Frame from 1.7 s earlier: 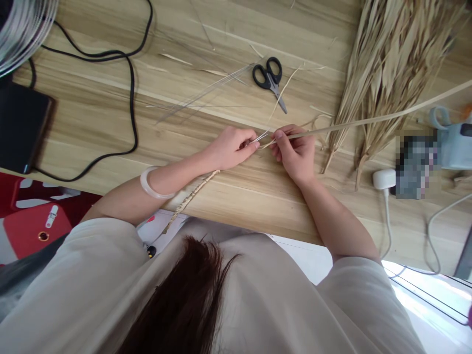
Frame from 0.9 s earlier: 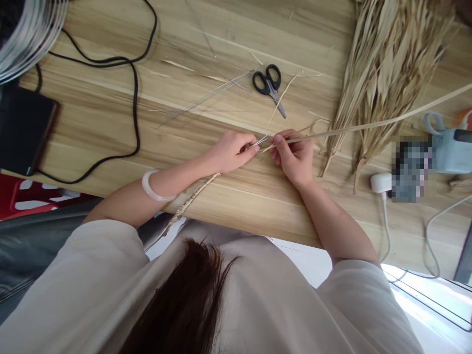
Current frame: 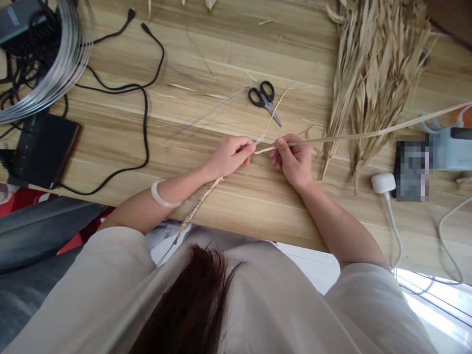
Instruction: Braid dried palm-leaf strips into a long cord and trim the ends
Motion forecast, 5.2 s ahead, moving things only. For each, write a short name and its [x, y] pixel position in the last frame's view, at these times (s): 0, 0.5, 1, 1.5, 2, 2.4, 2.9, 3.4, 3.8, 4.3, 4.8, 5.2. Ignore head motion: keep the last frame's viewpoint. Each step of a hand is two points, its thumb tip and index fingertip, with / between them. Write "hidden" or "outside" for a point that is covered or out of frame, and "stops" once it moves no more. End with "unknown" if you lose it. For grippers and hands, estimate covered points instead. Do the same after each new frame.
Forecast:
left hand: [257, 148]/[251, 161] [258, 146]/[254, 158] [256, 141]/[254, 155] [256, 135]/[256, 146] [251, 131]/[251, 142] [251, 130]/[250, 141] [254, 135]/[252, 139] [255, 142]/[251, 141] [253, 143]/[250, 141] [248, 149]/[249, 140] [247, 147]/[248, 139] [251, 145]/[247, 139]
right hand: [278, 138]/[275, 148] [283, 134]/[278, 147] [281, 136]/[276, 147] [281, 136]/[276, 145] [283, 135]/[276, 145] [282, 136]/[276, 145] [283, 135]/[276, 145] [288, 132]/[284, 140] [297, 126]/[288, 133] [319, 118]/[292, 130] [310, 124]/[302, 115] [301, 128]/[299, 115]

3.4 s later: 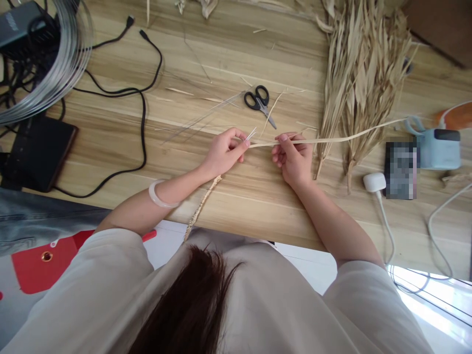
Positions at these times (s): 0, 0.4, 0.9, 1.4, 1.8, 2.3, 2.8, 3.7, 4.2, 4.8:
left hand: [251, 144]/[247, 143] [249, 145]/[246, 143] [244, 151]/[246, 143] [244, 149]/[244, 141] [247, 147]/[244, 141] [244, 146]/[242, 141] [245, 145]/[242, 140] [251, 148]/[245, 144] [255, 159]/[251, 156] [254, 154]/[248, 155]
right hand: [282, 134]/[279, 142] [291, 128]/[283, 135] [311, 121]/[286, 132] [303, 127]/[295, 118] [294, 131]/[293, 119] [305, 131]/[301, 123] [292, 131]/[295, 130] [267, 154]/[270, 154] [258, 154]/[260, 156] [255, 162]/[253, 164]

